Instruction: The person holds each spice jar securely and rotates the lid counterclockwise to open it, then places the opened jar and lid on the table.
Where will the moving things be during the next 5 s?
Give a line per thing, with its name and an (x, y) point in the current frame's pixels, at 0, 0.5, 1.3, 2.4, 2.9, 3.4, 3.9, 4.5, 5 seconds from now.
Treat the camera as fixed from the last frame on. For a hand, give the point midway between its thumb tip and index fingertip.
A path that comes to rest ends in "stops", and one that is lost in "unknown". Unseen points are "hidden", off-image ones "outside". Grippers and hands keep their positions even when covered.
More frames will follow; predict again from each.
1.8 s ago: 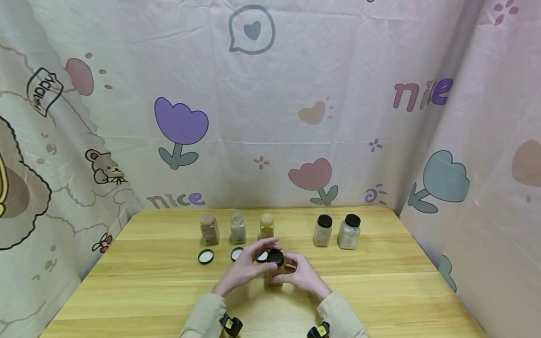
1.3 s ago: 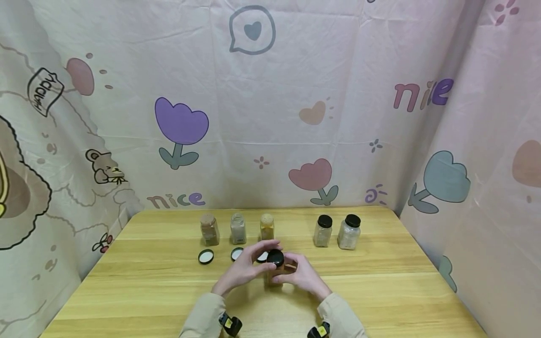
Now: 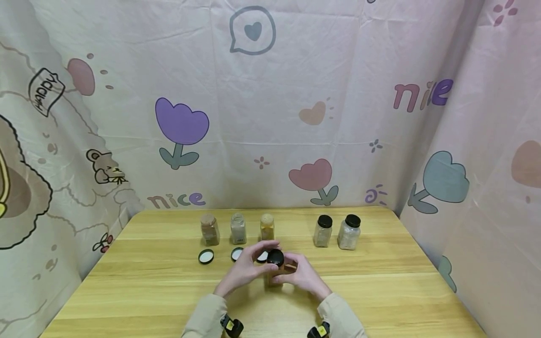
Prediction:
red spice jar: (276, 273) (276, 273) (275, 274) (276, 272) (276, 270) (276, 269) (281, 267) (288, 260) (294, 250)
black lid of the red spice jar: (276, 257) (276, 257) (275, 258) (273, 253) (265, 250) (262, 253) (263, 257) (266, 264) (272, 268)
left hand: (273, 258) (274, 258) (278, 261) (274, 255) (266, 251) (261, 255) (264, 260) (268, 267) (271, 270)
right hand: (266, 272) (266, 272) (266, 272) (266, 275) (266, 271) (267, 270) (271, 269) (280, 262) (287, 252)

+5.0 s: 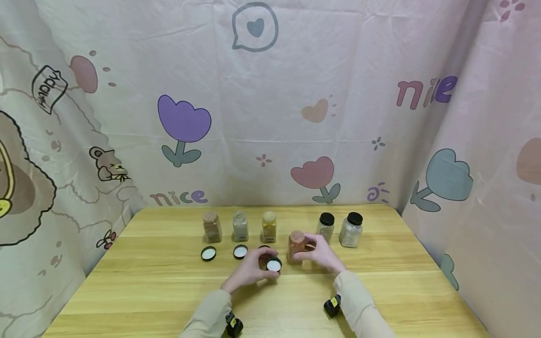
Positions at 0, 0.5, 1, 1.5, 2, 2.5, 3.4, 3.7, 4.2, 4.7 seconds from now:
red spice jar: (296, 248) (298, 236) (296, 230) (295, 226) stops
black lid of the red spice jar: (274, 266) (280, 265) (288, 260) (293, 254) stops
beige spice jar: (325, 230) (325, 230) (325, 230) (325, 230) (325, 230) (325, 230) (325, 230) (322, 232) (324, 235) (320, 244)
black lid of the beige spice jar: (327, 219) (327, 219) (327, 219) (327, 219) (327, 219) (327, 219) (327, 219) (327, 219) (326, 222) (323, 232)
left hand: (273, 267) (279, 268) (287, 263) (292, 257) (289, 255) (280, 251) (276, 255) (275, 255) (272, 255) (265, 250)
right hand: (289, 250) (290, 237) (291, 228) (291, 224) (295, 223) (302, 213) (317, 216) (319, 222) (317, 229) (316, 241)

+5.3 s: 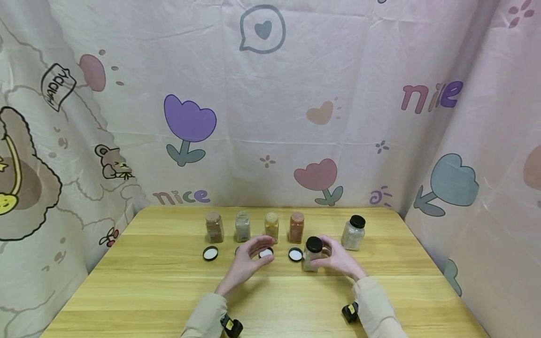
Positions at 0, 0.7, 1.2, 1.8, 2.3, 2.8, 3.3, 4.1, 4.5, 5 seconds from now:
beige spice jar: (311, 257) (293, 267) (281, 270) stops
black lid of the beige spice jar: (314, 244) (294, 253) (283, 255) stops
left hand: (268, 250) (271, 251) (274, 253) (281, 256) stops
right hand: (306, 256) (285, 265) (274, 269) stops

